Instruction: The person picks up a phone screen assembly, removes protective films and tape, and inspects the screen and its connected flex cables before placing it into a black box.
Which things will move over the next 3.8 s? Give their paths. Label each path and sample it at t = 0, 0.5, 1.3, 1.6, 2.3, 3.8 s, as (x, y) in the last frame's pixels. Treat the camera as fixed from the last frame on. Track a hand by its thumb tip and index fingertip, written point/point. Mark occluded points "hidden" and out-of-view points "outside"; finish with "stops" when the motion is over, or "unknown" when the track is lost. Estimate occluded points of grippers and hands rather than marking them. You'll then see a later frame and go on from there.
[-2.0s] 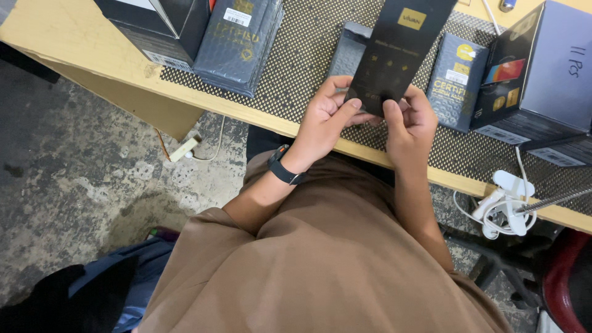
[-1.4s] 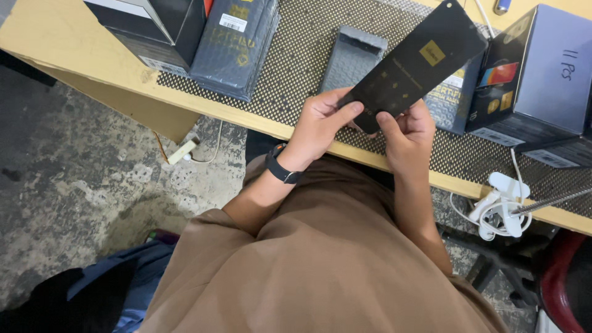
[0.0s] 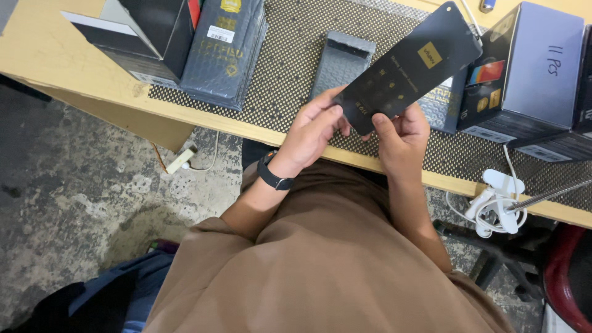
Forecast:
black phone screen assembly: (410, 69) (394, 70) (372, 77) (405, 88) (408, 91) (395, 148)
gray bubble-wrap pouch: (340, 68) (340, 68) (340, 68) (340, 68) (340, 68) (310, 120)
left hand: (340, 109)/(353, 90) (358, 130)/(358, 92) (350, 139)/(362, 91) (355, 124)/(344, 83) (334, 101)/(346, 109) (327, 159)/(362, 114)
right hand: (376, 114)/(383, 104) (369, 120)/(374, 100) (346, 141)/(371, 93) (378, 128)/(394, 101) (380, 127)/(396, 103) (403, 170)/(394, 143)

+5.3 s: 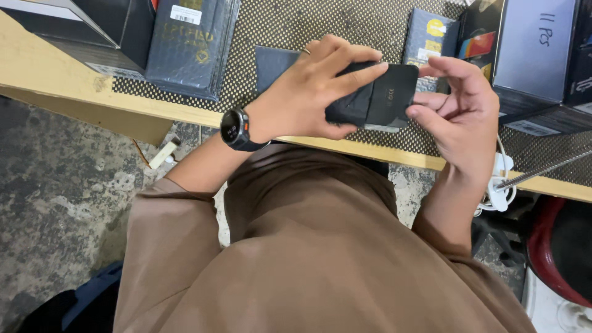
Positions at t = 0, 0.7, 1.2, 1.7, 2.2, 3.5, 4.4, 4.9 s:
gray bubble-wrap pouch: (319, 85) (365, 81) (389, 170) (386, 165) (391, 170) (429, 64) (432, 50) (432, 51)
left hand: (356, 124)/(384, 68) (403, 116)/(384, 38) (367, 136)/(382, 122) (344, 147)/(373, 128) (364, 142)/(374, 134) (394, 110)/(410, 75) (405, 94)/(412, 80) (305, 109)/(317, 93)
right hand: (410, 108)/(432, 61) (413, 126)/(452, 45) (411, 117)/(424, 116) (415, 142)/(398, 121) (394, 132)/(404, 118) (406, 113)/(440, 86) (414, 109)/(434, 85) (418, 112)/(426, 97)

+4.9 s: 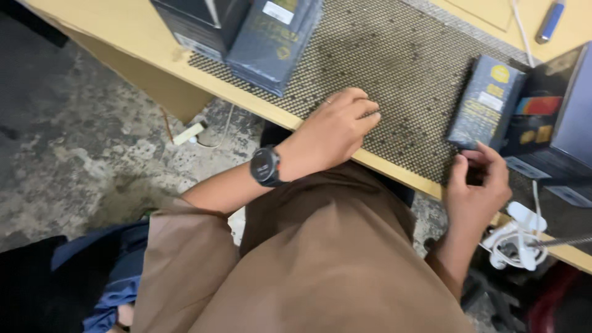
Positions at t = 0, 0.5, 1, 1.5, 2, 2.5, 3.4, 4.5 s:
gray bubble-wrap pouch: (274, 28) (274, 32) (341, 98) (394, 114) (394, 116) (392, 115) (409, 117) (406, 130)
left hand: (361, 129)/(377, 117) (252, 87)/(266, 57) (308, 125)/(311, 112) (361, 112)/(368, 76) (361, 111)/(366, 69) (363, 110)/(368, 68) (372, 117)/(376, 71) (377, 128)/(387, 91)
right hand: (465, 158)/(478, 146) (459, 160)/(469, 147) (465, 166)/(464, 159) (419, 155)/(452, 139) (427, 150)/(437, 139) (420, 151)/(429, 149) (489, 142)/(481, 151) (457, 139)/(461, 150)

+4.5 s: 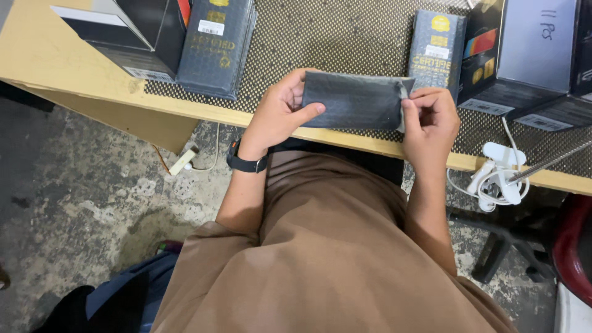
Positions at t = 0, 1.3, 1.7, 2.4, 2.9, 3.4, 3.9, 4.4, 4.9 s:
gray bubble-wrap pouch: (355, 102) (355, 101) (353, 104) (351, 108) (335, 64) (309, 64) (292, 62) stops
black phone screen assembly: hidden hidden hidden (456, 143) (487, 144) (429, 127) (392, 106) (391, 70) (392, 68)
left hand: (325, 106)/(324, 69) (316, 102)/(314, 58) (332, 131)/(322, 55) (331, 128)/(324, 58) (326, 103)/(324, 75) (323, 103)/(298, 76) (323, 114)/(336, 86) (357, 122)/(368, 100) (356, 128)/(363, 93)
right hand: (406, 97)/(412, 107) (406, 107)/(405, 100) (397, 114)/(402, 110) (509, 152)/(504, 154) (549, 161)/(545, 158) (503, 117)/(497, 126) (443, 59)/(451, 82) (460, 31)/(452, 31) (456, 29)/(460, 32)

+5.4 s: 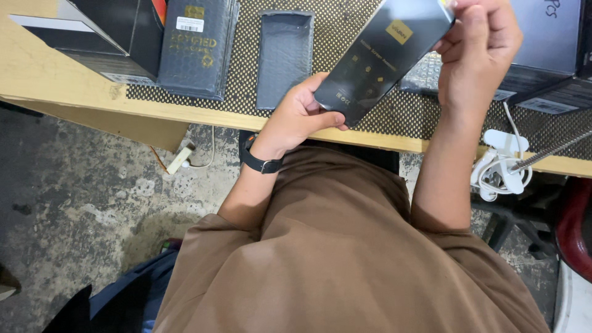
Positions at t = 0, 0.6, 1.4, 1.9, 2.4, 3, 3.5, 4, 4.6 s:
black phone screen assembly: (385, 54) (411, 62) (347, 34) (321, 33) (312, 35) (313, 35) (315, 34) (315, 33) (303, 21)
left hand: (347, 119)/(350, 81) (344, 132)/(376, 99) (322, 85)/(336, 62) (311, 79)/(318, 54) (317, 92)/(310, 53) (320, 96)/(313, 55) (327, 106)/(312, 51) (310, 84)/(314, 51) (305, 79)/(309, 49)
right hand: (477, 5)/(459, 15) (407, 77)/(404, 66) (349, 82)/(352, 72) (340, 93)/(339, 97) (336, 104)/(328, 99) (341, 108)/(330, 114) (346, 111)/(331, 99) (333, 127)/(319, 106) (336, 183)/(322, 169)

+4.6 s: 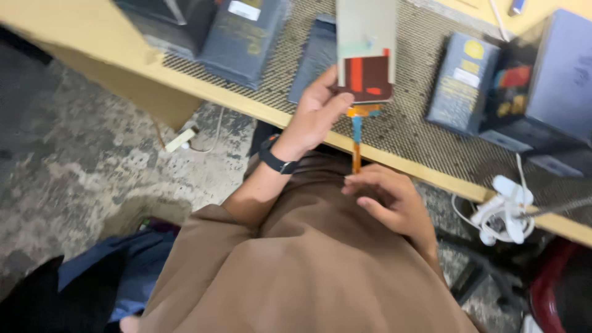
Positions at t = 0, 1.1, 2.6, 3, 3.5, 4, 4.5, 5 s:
black phone screen assembly: (366, 39) (365, 51) (380, 60) (374, 59) (396, 59) (380, 57) (388, 53) (387, 55)
left hand: (353, 93)/(363, 66) (343, 99)/(355, 76) (357, 129)/(351, 82) (359, 123)/(351, 78) (359, 125)/(355, 87) (359, 115)/(341, 67) (358, 118)/(366, 80) (356, 117)/(371, 78)
right hand: (359, 198)/(347, 182) (358, 117)/(356, 116) (376, 81)/(388, 91) (379, 88)/(385, 95) (383, 106)/(390, 107) (377, 89)/(384, 92) (388, 81)/(396, 86) (402, 82)/(421, 62)

